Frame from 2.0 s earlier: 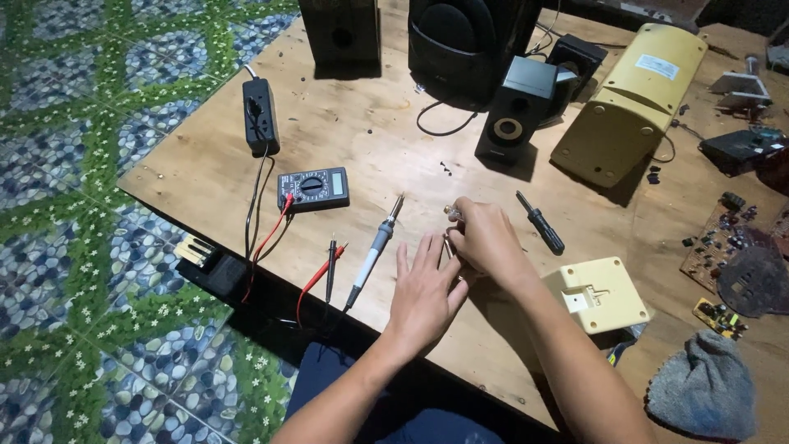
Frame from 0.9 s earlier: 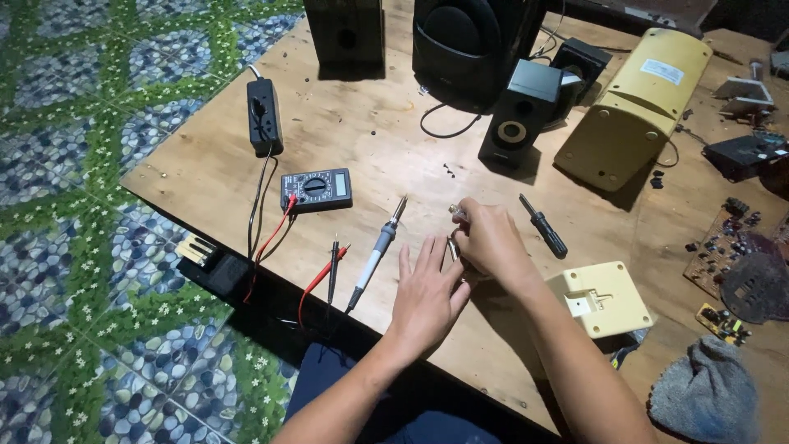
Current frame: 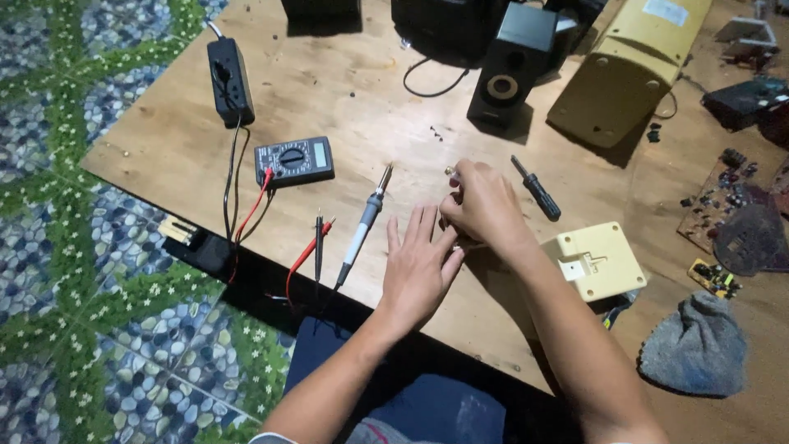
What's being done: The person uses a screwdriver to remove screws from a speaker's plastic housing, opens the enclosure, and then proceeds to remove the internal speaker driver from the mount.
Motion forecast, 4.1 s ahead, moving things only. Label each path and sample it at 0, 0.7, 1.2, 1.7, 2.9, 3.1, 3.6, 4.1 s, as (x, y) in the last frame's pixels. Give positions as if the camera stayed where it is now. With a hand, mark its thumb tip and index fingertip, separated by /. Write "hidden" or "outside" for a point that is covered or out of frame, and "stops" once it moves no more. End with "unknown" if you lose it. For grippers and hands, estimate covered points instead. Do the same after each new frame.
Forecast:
clear-handled screwdriver: (454, 178) (454, 179) (452, 179) (467, 171) (474, 165) (470, 167) (498, 192) (471, 208)
left hand: (462, 252)/(457, 230) (462, 248)/(459, 224) (460, 251)/(459, 229) (461, 249)/(460, 224) (458, 257)/(461, 220) (458, 256)/(460, 218) (459, 261)/(451, 219) (484, 285)/(445, 209)
right hand: (452, 199)/(457, 187) (460, 200)/(461, 188) (461, 199)/(459, 186) (469, 196)/(469, 183) (472, 178)/(471, 168) (469, 178)/(467, 167) (490, 229)/(498, 210) (475, 240)/(471, 214)

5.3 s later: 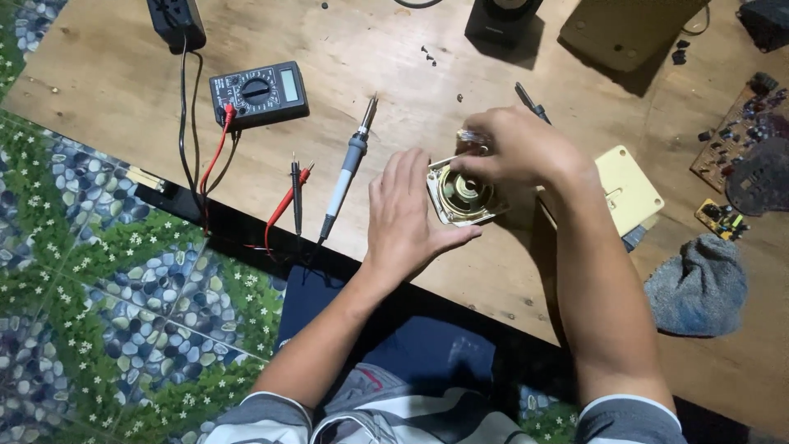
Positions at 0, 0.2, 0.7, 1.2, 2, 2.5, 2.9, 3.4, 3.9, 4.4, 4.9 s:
clear-handled screwdriver: (471, 139) (478, 143) (495, 130) (533, 67) (518, 120) (465, 130) (421, 129) (451, 103) (475, 92) (507, 73) (474, 102)
speaker driver in cream square mount: (466, 190) (466, 187) (474, 178) (513, 84) (489, 169) (463, 181) (444, 170) (460, 170) (463, 172) (467, 167) (462, 164)
left hand: (479, 235)/(430, 157) (479, 233)/(432, 157) (474, 226)/(431, 156) (475, 221)/(431, 158) (470, 211)/(429, 159) (478, 239)/(443, 157) (462, 211)/(433, 168) (455, 213)/(443, 177) (442, 199)/(443, 192) (466, 214)/(472, 178) (459, 208)/(461, 193)
right hand: (465, 168)/(467, 147) (464, 200)/(481, 145) (474, 183)/(492, 153) (514, 108)/(515, 72) (495, 160)/(501, 148) (455, 161)/(451, 139) (411, 128)/(410, 114) (443, 114)/(445, 108) (473, 98)/(471, 92) (495, 53)/(496, 58) (464, 101)/(471, 92)

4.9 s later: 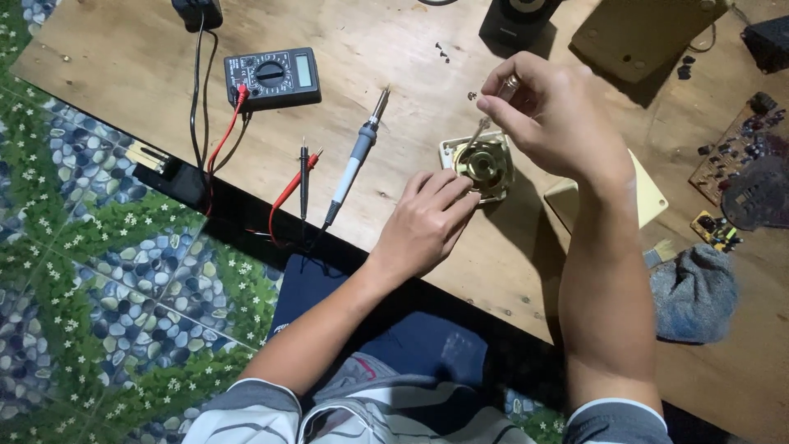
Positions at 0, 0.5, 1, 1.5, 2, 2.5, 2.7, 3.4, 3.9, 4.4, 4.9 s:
clear-handled screwdriver: (494, 106) (493, 103) (488, 110) (490, 112) (491, 114) (496, 114) (489, 118) (490, 125) (496, 121) (492, 129) (489, 126)
right hand: (485, 104)/(492, 96) (482, 93)/(491, 86) (480, 99)/(490, 91) (487, 99)/(492, 92) (485, 101)/(493, 95) (489, 97)/(508, 99) (480, 99)/(505, 105) (484, 97)/(503, 99) (495, 109)/(515, 98) (492, 102)/(515, 108) (489, 121)/(497, 109)

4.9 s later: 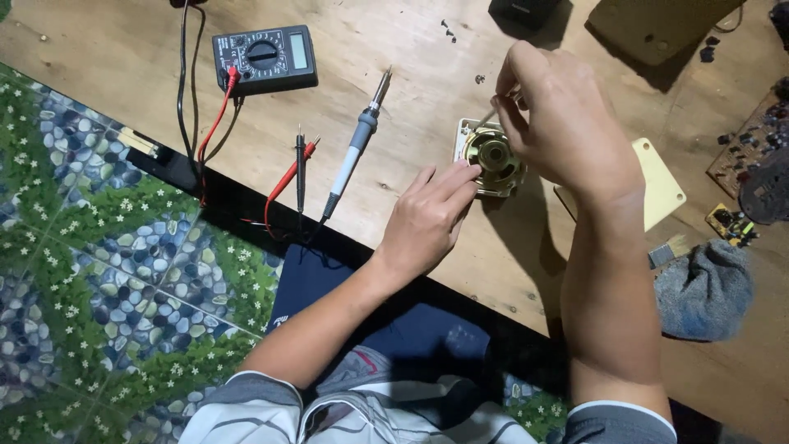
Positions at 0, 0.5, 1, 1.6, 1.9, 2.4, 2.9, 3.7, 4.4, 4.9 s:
right hand: (501, 101)/(511, 88) (489, 87)/(530, 66) (503, 79)/(528, 74) (498, 96)/(523, 75) (503, 97)/(515, 78) (495, 93)/(520, 73) (494, 80)/(527, 72) (490, 85)/(519, 75) (487, 97)/(510, 85) (493, 86)/(520, 79)

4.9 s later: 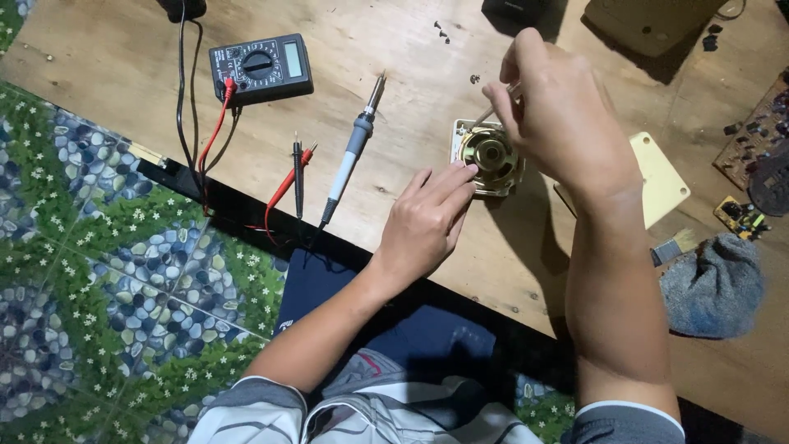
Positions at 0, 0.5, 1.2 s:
clear-handled screwdriver: (504, 99) (548, 81) (581, 140)
right hand: (491, 82)/(518, 75) (534, 46)/(532, 31) (480, 130)/(486, 128)

